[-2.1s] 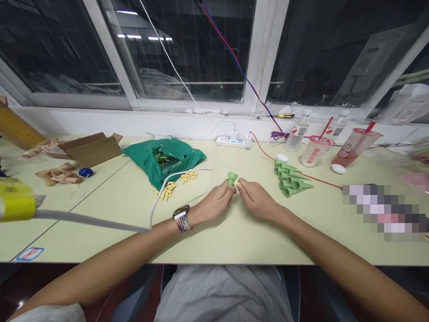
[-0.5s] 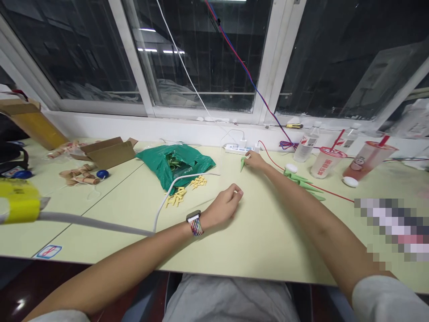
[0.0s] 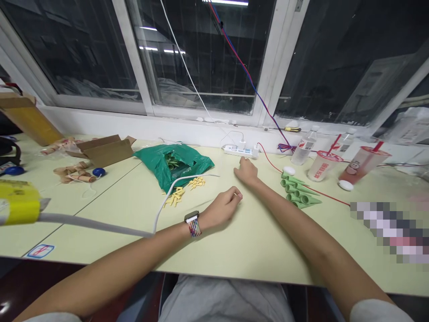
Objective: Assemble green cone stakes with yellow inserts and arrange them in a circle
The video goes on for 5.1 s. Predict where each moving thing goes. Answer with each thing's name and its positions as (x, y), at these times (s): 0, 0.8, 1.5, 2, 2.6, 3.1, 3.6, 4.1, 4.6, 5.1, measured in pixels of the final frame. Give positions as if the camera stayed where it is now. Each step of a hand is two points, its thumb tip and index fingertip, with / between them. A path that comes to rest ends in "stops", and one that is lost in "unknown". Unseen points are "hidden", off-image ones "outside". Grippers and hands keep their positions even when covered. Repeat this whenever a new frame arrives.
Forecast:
green cone stake: (290, 178) (290, 178) (288, 174) (287, 172) (234, 182) (228, 177) (214, 157) (210, 147) (212, 153) (234, 180)
left hand: (242, 194)/(241, 202) (243, 195)/(240, 204) (244, 195)/(242, 203) (243, 195)/(242, 203) (236, 182)/(231, 171) (230, 180)/(226, 166) (219, 159)/(211, 143) (212, 151)/(211, 130) (209, 152)/(213, 137) (235, 180)/(234, 168)
right hand: (237, 168)/(240, 163) (241, 171)/(241, 169) (273, 167)/(273, 167) (285, 174)/(284, 170) (224, 180)/(234, 174) (230, 166)/(232, 171) (204, 195)/(197, 192) (188, 194)/(180, 193) (185, 196)/(183, 197) (248, 190)/(243, 192)

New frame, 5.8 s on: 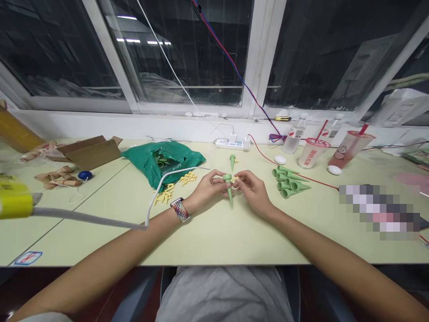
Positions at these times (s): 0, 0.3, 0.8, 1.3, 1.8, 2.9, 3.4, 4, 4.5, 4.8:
green cone stake: (229, 185) (230, 187) (230, 188) (231, 190) (230, 192) (229, 192) (229, 192) (208, 168) (192, 158) (194, 158)
small yellow insert: (235, 180) (236, 180) (234, 182) (233, 184) (232, 186) (232, 187) (232, 186) (214, 164) (199, 155) (198, 157)
left hand: (233, 185)/(228, 178) (232, 185)/(226, 179) (233, 186)/(229, 180) (233, 188)/(226, 182) (233, 189)/(225, 183) (234, 189)/(226, 183) (233, 189)/(226, 184) (214, 164)/(211, 162) (197, 152)/(198, 149) (200, 155)/(198, 146)
right hand: (237, 180)/(235, 178) (237, 180)/(236, 179) (237, 182)/(235, 181) (236, 184)/(234, 183) (234, 185)/(233, 186) (234, 185)/(234, 184) (232, 187)/(235, 188) (222, 189)/(219, 187) (200, 179)/(193, 178) (202, 180)/(198, 181)

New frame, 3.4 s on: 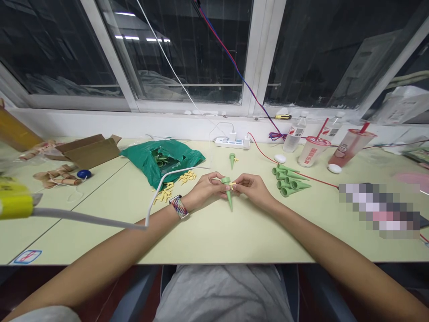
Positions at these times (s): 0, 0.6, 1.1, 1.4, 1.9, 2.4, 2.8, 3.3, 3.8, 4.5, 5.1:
green cone stake: (228, 191) (207, 167) (191, 156) (193, 157) (212, 176) (221, 186) stops
small yellow insert: (231, 185) (214, 163) (198, 153) (197, 156) (218, 173) (225, 182) stops
left hand: (232, 188)/(225, 183) (213, 163)/(210, 160) (196, 151)/(197, 147) (199, 153)/(197, 145) (219, 174)/(217, 164) (227, 182)/(225, 174) (227, 182)/(225, 176) (229, 185)/(227, 177) stops
right hand: (231, 185)/(235, 187) (221, 188)/(218, 186) (200, 178)/(192, 177) (202, 178)/(197, 180) (233, 180)/(233, 179) (233, 184)/(233, 183) (234, 183)/(234, 182) (232, 186)/(231, 186) (231, 183)/(233, 189) (235, 179)/(234, 188) (233, 181)/(234, 189)

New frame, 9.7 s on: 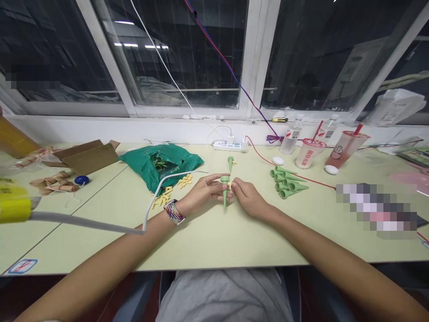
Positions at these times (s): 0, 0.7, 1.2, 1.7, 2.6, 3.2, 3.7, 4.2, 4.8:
green cone stake: (225, 191) (227, 191) (226, 186) (234, 172) (238, 165) stops
small yellow insert: (230, 185) (232, 186) (234, 187) (240, 174) (242, 166) stops
left hand: (229, 187)/(232, 176) (230, 188)/(232, 177) (230, 184)/(230, 175) (224, 180)/(222, 174) (223, 185)/(222, 182) stops
right hand: (233, 184)/(236, 193) (233, 183)/(238, 195) (235, 179)/(234, 177) (241, 171)/(242, 172) (245, 163)/(242, 163) (244, 164)/(243, 163) (245, 163)/(244, 163) (244, 163)/(243, 163) (262, 156)/(259, 156)

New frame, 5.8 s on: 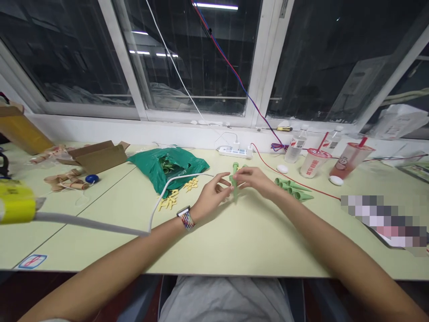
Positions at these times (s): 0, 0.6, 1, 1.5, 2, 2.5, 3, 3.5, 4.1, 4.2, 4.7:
green cone stake: (234, 184) (200, 166) (190, 160) (194, 162) (207, 171) (219, 185) (225, 190) (224, 191) (225, 192) (225, 191) (229, 187)
left hand: (233, 187)/(231, 175) (206, 162)/(205, 158) (194, 152)/(193, 157) (198, 154)/(197, 158) (214, 165)/(212, 156) (222, 180)/(225, 175) (228, 185)/(231, 179) (227, 186)/(233, 178) (227, 187)/(234, 178) (228, 187)/(233, 178) (229, 183)/(231, 176)
right hand: (233, 175)/(235, 176) (207, 188)/(203, 185) (183, 199)/(175, 199) (183, 202)/(182, 203) (204, 206)/(201, 208) (236, 189)/(235, 188) (232, 187)/(233, 186) (232, 189)/(230, 188) (232, 189)/(231, 189) (231, 188)/(231, 188) (234, 184)/(236, 182)

